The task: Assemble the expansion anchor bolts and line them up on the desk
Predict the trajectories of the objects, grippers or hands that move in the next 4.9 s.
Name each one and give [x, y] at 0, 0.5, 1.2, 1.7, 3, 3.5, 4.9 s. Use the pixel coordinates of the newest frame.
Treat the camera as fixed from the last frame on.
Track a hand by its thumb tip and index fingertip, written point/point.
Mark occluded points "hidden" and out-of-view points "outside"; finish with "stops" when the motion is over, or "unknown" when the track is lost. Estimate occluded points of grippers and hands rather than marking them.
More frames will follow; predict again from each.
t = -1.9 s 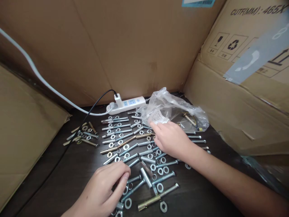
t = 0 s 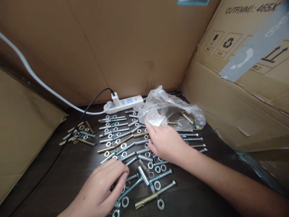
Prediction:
gold expansion anchor bolt: [155, 195] [155, 195] [155, 195] [155, 195] [155, 195] [155, 195] [141, 172]
left hand: [126, 174]/[127, 182] [126, 175]/[127, 182] [125, 174]/[127, 180] [126, 176]/[127, 182] [121, 179]/[125, 184] [130, 198]/[131, 202] [133, 194]/[134, 185]
right hand: [150, 139]/[146, 122] [150, 139]/[146, 121] [151, 140]/[145, 121] [152, 139]/[146, 121] [149, 117]/[147, 109] [152, 178]/[148, 182] [151, 182]/[144, 179]

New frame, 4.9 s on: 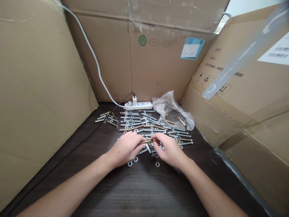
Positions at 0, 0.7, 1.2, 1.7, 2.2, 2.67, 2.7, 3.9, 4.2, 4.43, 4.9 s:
gold expansion anchor bolt: [148, 142] [152, 140] [162, 137] [163, 135] [164, 135] [161, 135] [161, 135] [182, 121] [182, 121] hidden hidden
left hand: [145, 145]/[145, 144] [146, 147]/[151, 145] [153, 159]/[154, 159] [158, 168]/[158, 159] [154, 165]/[154, 161] [150, 165]/[152, 166] [150, 165]/[152, 165] [137, 136]/[138, 137] [140, 141]/[140, 143] [146, 150]/[146, 152] [139, 139]/[139, 141]
right hand: [155, 144]/[151, 142] [155, 146]/[152, 146] [162, 139]/[164, 144] [160, 135]/[165, 142] [161, 135]/[166, 142] [164, 138]/[159, 140] [164, 138]/[159, 140] [183, 124]/[179, 122] [182, 124]/[180, 128] [173, 131]/[171, 135] [160, 146]/[164, 152]

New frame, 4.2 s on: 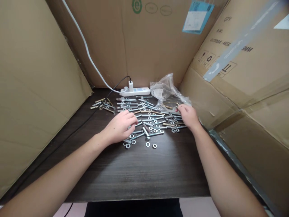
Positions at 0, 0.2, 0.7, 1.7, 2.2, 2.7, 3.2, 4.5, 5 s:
gold expansion anchor bolt: [179, 105] hidden hidden hidden hidden hidden hidden [163, 114] [167, 110]
left hand: [136, 125]/[137, 127] [142, 133]/[143, 135] [135, 123]/[135, 125] [131, 126]/[133, 129] [125, 135]/[130, 141] [125, 137]/[131, 138] [125, 139]/[130, 140] [132, 125]/[133, 123] [133, 121]/[133, 119]
right hand: [179, 108]/[176, 112] [169, 115]/[167, 119] [156, 129]/[160, 134] [158, 128]/[154, 131] [159, 125]/[155, 126] [160, 124]/[156, 125] [159, 124]/[156, 125] [166, 118]/[162, 119] [168, 113]/[163, 115]

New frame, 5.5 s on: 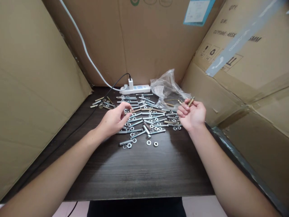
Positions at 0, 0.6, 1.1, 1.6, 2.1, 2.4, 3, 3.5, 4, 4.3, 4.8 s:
gold expansion anchor bolt: [190, 103] [167, 115] [144, 139] [151, 134] [151, 125] [149, 126] [149, 126] [149, 126] [156, 121] [153, 123] [149, 132]
gold hex nut: [131, 111] [133, 111] [136, 116] [140, 121] [144, 126] [144, 126] [145, 127] [146, 126] [152, 121] [149, 122] [146, 132]
left hand: [131, 114]/[131, 110] [133, 117]/[132, 113] [138, 123]/[138, 119] [139, 125]/[139, 121] [142, 131]/[146, 126] [143, 132]/[151, 123] [144, 132]/[148, 126] [144, 132]/[144, 126] [138, 121]/[138, 125] [139, 122]/[137, 127] [147, 133]/[143, 136]
right hand: [192, 101]/[188, 102] [165, 115]/[158, 112] [142, 140]/[139, 144] [144, 135]/[144, 138] [147, 127]/[147, 129] [147, 128]/[145, 130] [147, 128]/[144, 130] [148, 126]/[147, 129] [156, 122]/[156, 126] [153, 126]/[152, 129] [150, 134]/[151, 137]

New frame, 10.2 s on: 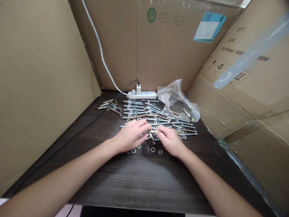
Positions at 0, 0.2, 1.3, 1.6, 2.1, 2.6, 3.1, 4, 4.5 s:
gold expansion anchor bolt: [154, 131] [154, 131] [181, 115] [180, 115] [179, 115] stops
silver anchor bolt: hidden hidden hidden hidden hidden [142, 141] [140, 141] [150, 131] [150, 132]
silver expansion sleeve: hidden hidden hidden hidden hidden [130, 147] [134, 143] [141, 136] [142, 137]
left hand: [148, 134]/[150, 133] [149, 134]/[149, 131] [144, 133]/[149, 132] [144, 134]/[149, 132] [145, 134]/[146, 137] [141, 133]/[141, 136] [132, 146]/[130, 148] [141, 140]/[139, 139] [142, 140]/[140, 139]
right hand: [158, 133]/[160, 138] [158, 133]/[160, 138] [183, 117]/[181, 116] [184, 118]/[181, 115] [174, 122]/[171, 120] [150, 142]/[148, 141] [147, 141]/[145, 140] [159, 132]/[155, 130] [158, 132]/[154, 130]

